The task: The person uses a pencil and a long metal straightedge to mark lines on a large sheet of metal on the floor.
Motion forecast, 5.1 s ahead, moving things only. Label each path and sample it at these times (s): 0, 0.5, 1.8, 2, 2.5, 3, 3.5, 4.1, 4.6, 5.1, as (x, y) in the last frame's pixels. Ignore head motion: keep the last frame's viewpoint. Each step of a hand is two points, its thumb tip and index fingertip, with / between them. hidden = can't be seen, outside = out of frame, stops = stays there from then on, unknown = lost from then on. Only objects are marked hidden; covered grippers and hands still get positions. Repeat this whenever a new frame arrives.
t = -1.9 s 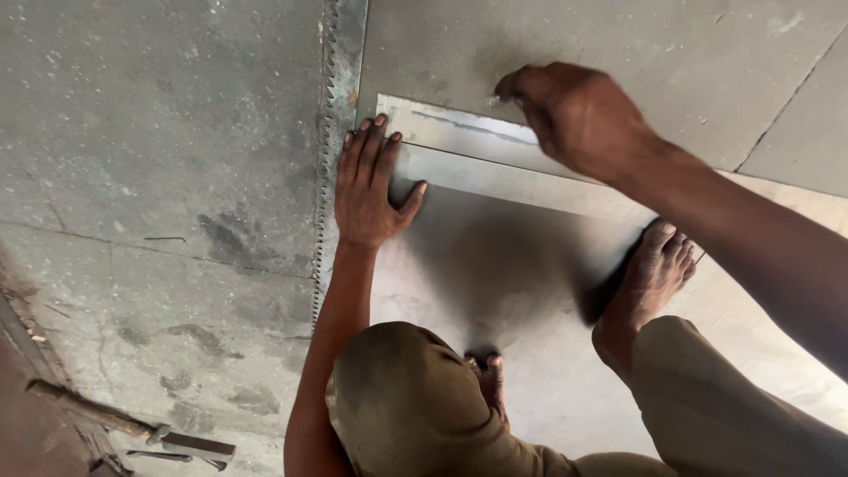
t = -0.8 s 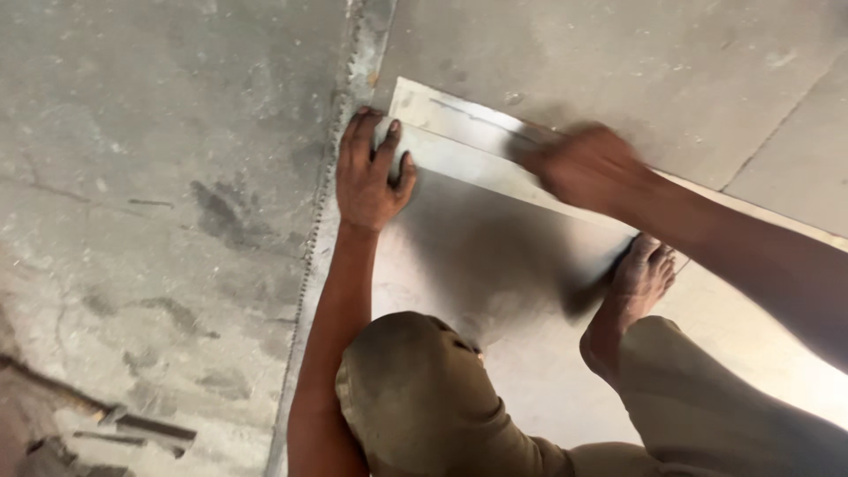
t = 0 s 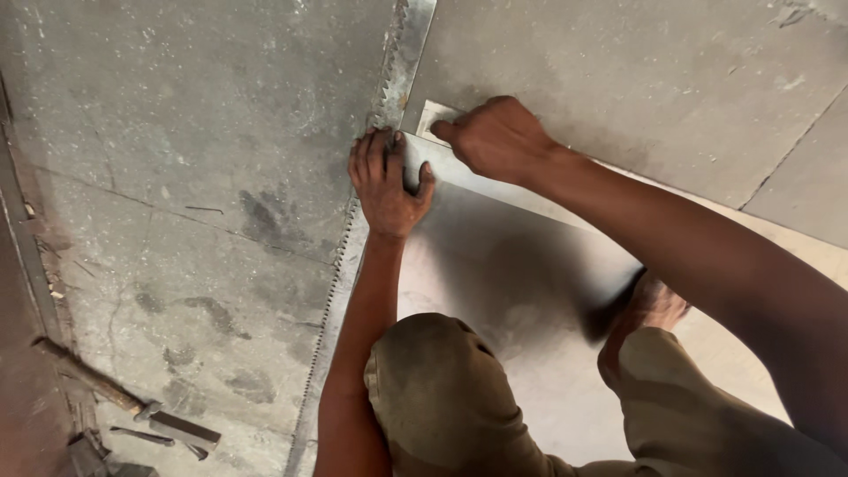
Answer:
long metal straightedge: (537, 203) (529, 197) (558, 204) (564, 209) (562, 209) (551, 204) (524, 201) (545, 205) (562, 207) (577, 203)
thin marking pencil: (710, 243) (654, 221) hidden hidden hidden hidden hidden (705, 241) hidden hidden
left hand: (429, 161)/(398, 132) (424, 165)/(400, 137) (418, 177)/(393, 132) (423, 183)/(399, 139) (423, 182)/(398, 138) (429, 175)/(401, 132) (435, 176)/(405, 131) (433, 180)/(406, 137) (427, 178)/(400, 131) (429, 166)/(402, 119)
right hand: (465, 141)/(452, 133) (686, 241)/(657, 218) (705, 275)/(737, 254) (709, 279)/(751, 260) (706, 281)/(749, 262) (720, 184)/(714, 174) (466, 147)/(465, 136) (723, 258)/(706, 235) (707, 282)/(748, 256) (699, 272)/(741, 260)

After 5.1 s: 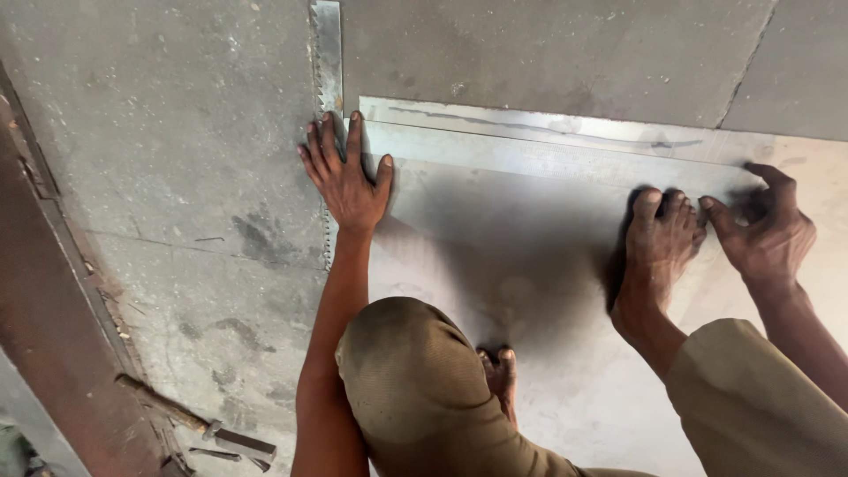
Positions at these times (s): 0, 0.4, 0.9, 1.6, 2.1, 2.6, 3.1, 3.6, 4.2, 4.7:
long metal straightedge: (546, 160) (536, 159) (535, 160) (536, 157) (499, 153) (481, 148) (478, 157) (494, 152) (540, 150) (535, 157)
thin marking pencil: hidden hidden hidden hidden (477, 67) (393, 81) (578, 122) (756, 162) hidden hidden
left hand: (389, 154)/(354, 116) (389, 155)/(356, 117) (387, 161)/(356, 118) (389, 156)/(354, 117) (391, 153)/(360, 117) (393, 152)/(363, 115) (392, 150)/(343, 114) (391, 150)/(344, 114) (402, 160)/(371, 116) (383, 170)/(342, 135)
right hand: (709, 207)/(753, 184) (708, 204)/(757, 182) (709, 203)/(762, 169) (722, 179)/(759, 151) (508, 67)/(489, 58) (430, 86)/(405, 73) (388, 114)/(376, 109) (790, 176)/(748, 155) (752, 225)/(748, 200) (719, 205)/(763, 166)

